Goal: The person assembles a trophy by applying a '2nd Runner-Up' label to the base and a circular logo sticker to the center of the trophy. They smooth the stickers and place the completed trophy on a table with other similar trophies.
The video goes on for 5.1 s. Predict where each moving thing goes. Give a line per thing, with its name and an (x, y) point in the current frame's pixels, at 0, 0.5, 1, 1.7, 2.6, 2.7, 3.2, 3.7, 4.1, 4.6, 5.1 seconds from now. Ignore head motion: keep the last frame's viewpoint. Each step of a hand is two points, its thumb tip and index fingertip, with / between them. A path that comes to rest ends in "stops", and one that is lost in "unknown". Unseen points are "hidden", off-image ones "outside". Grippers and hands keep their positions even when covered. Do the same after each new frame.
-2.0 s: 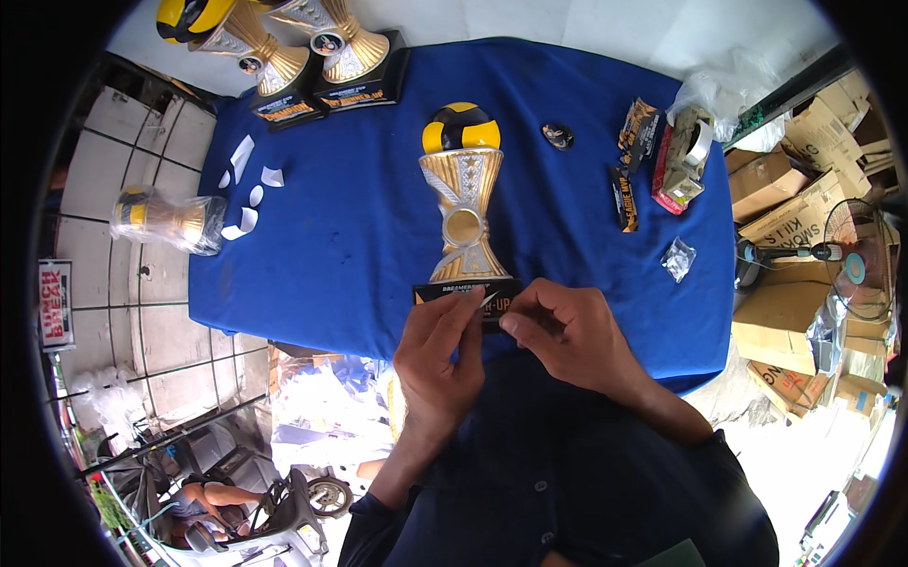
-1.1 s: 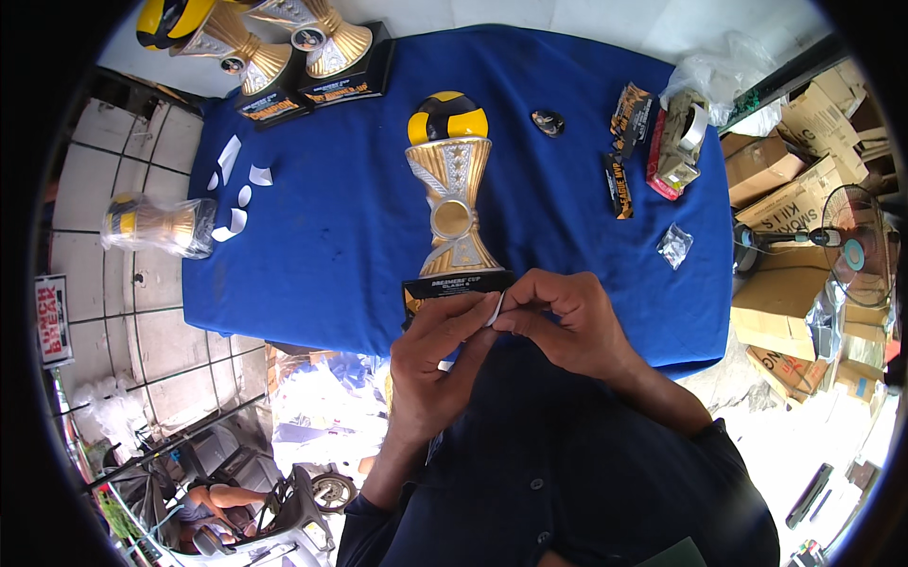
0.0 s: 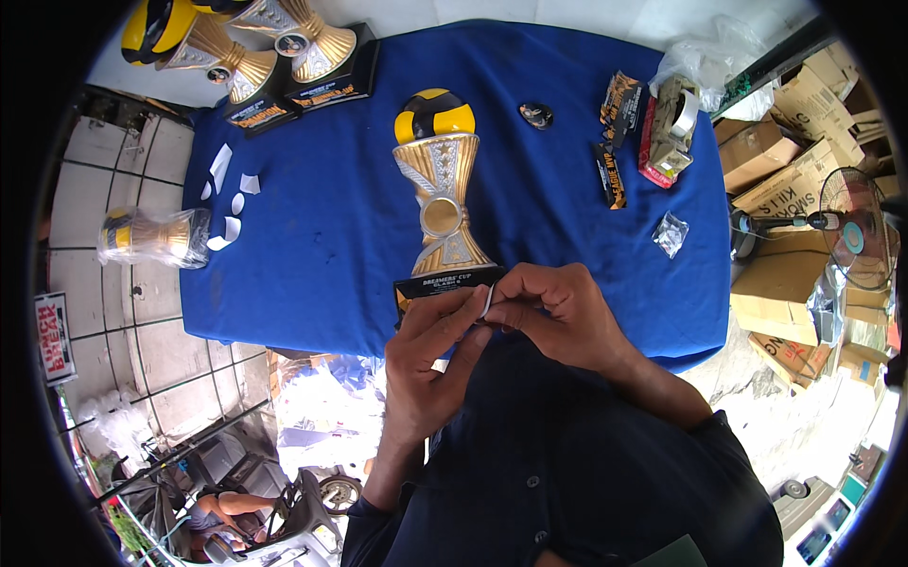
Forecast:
left hand: (483, 335)/(485, 290) (482, 336)/(485, 290) (479, 338)/(483, 291) (483, 343)/(487, 290) (488, 353)/(491, 296) (489, 354)/(491, 297) (489, 350)/(488, 289) (488, 351)/(490, 289) (487, 351)/(489, 290) (488, 345)/(490, 285) (475, 320)/(471, 303)

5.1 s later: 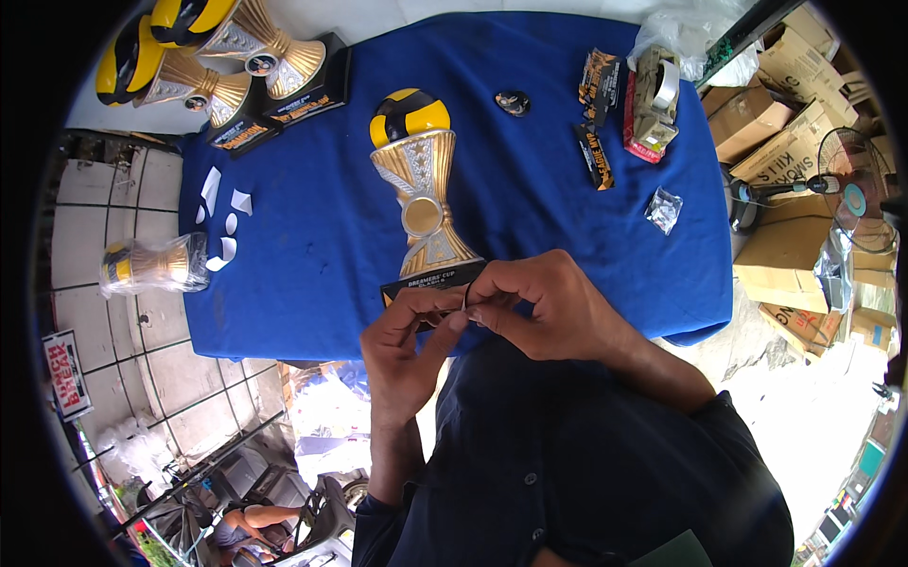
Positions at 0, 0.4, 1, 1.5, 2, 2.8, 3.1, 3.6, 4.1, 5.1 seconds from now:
round black logo sticker: (465, 299) (465, 303) (452, 302) (460, 313) (466, 297) (478, 317) (472, 312) (467, 305) (450, 279) (437, 226)
left hand: (462, 318)/(456, 300) (462, 325)/(459, 307) (433, 306)/(442, 295) (445, 321)/(454, 314) (436, 303)/(449, 288) (466, 329)/(457, 305) (463, 329)/(451, 302) (460, 320)/(455, 298) (436, 291)/(435, 279) (416, 227)/(411, 223)
right hand: (477, 311)/(480, 306) (477, 317)/(481, 310) (472, 326)/(469, 306) (477, 316)/(460, 294) (477, 292)/(465, 277) (498, 299)/(475, 297) (497, 305)/(477, 297) (482, 306)/(476, 297) (458, 274)/(457, 261) (444, 223)/(461, 224)

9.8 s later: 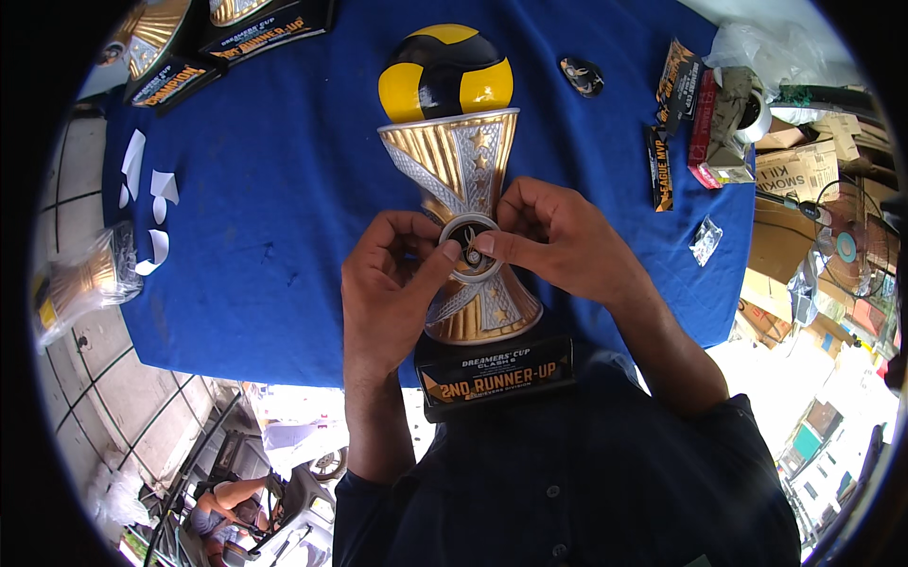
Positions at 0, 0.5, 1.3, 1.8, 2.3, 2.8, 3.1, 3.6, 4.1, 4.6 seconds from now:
round black logo sticker: (471, 247) (471, 247) (470, 244) (470, 240) (469, 240) (463, 234) (464, 228) (469, 244) stops
left hand: (452, 243)/(438, 229) (451, 242)/(437, 228) (450, 241)/(436, 226) (451, 238)/(436, 226) (451, 236)/(435, 225) (442, 224)/(423, 219) (447, 226)/(429, 221) (455, 241)/(436, 229) stops
right hand: (475, 243)/(496, 231) (476, 242)/(495, 232) (480, 232)/(501, 232) (475, 236)/(504, 223) (468, 231)/(502, 218) (498, 222)/(527, 207) (538, 340)/(574, 327) (484, 346)/(516, 320) (463, 361)/(541, 326) (440, 363)/(524, 326)

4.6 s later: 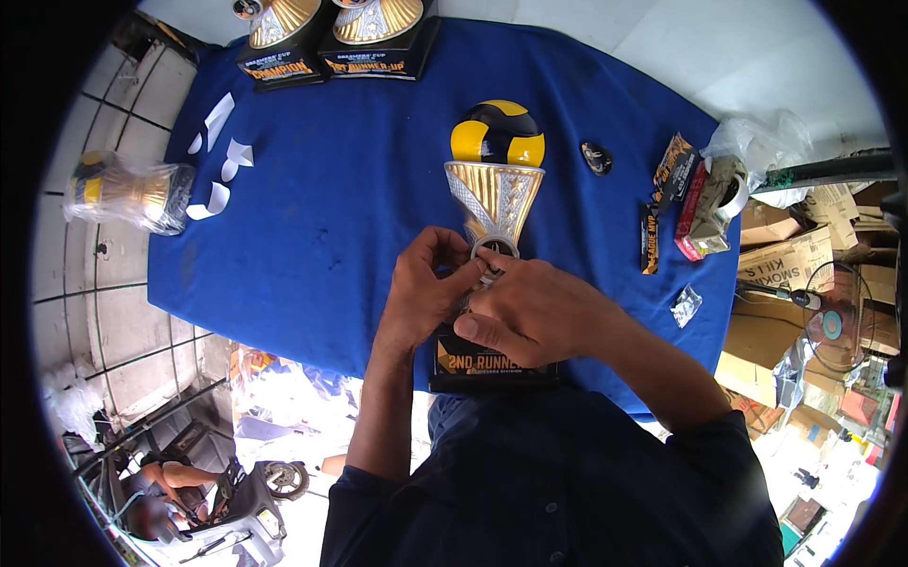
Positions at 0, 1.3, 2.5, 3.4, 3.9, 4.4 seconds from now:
round black logo sticker: (494, 257) (491, 261) (498, 240) (504, 232) stops
left hand: (478, 263)/(463, 252) (482, 287)/(488, 256) (481, 248)/(482, 235) (488, 250)/(487, 228) (497, 249)/(494, 227) (500, 249)/(488, 228)
right hand: (458, 325)/(522, 333) (535, 287)/(524, 252) (529, 252)/(519, 233) (520, 241)/(507, 212) (528, 241)/(509, 215) (527, 240)/(512, 227)

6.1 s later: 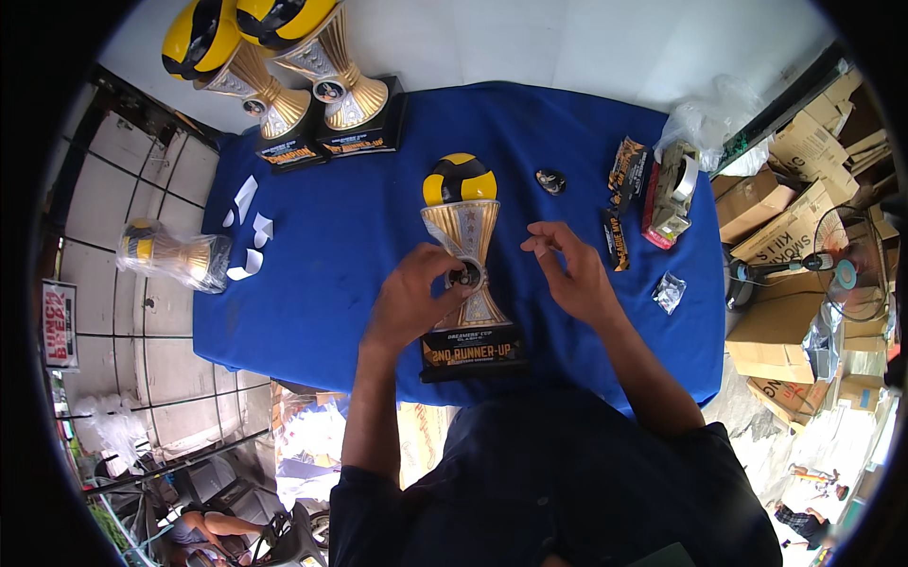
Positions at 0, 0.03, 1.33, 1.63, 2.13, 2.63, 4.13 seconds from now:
white sticker backing paper: hidden hidden (532, 270) (524, 273) (526, 276) (507, 289) (535, 254)
left hand: (462, 283)/(459, 262) (463, 281)/(460, 263) (439, 294)/(465, 271) (434, 288)/(456, 266) (444, 298)/(457, 266) (460, 298)/(474, 275) (453, 293)/(447, 267)
right hand: (536, 244)/(530, 231) (539, 248)/(533, 235) (539, 272)/(539, 271) (532, 278)/(531, 275) (533, 282)/(536, 278) (515, 291)/(518, 288) (477, 271)/(462, 254)

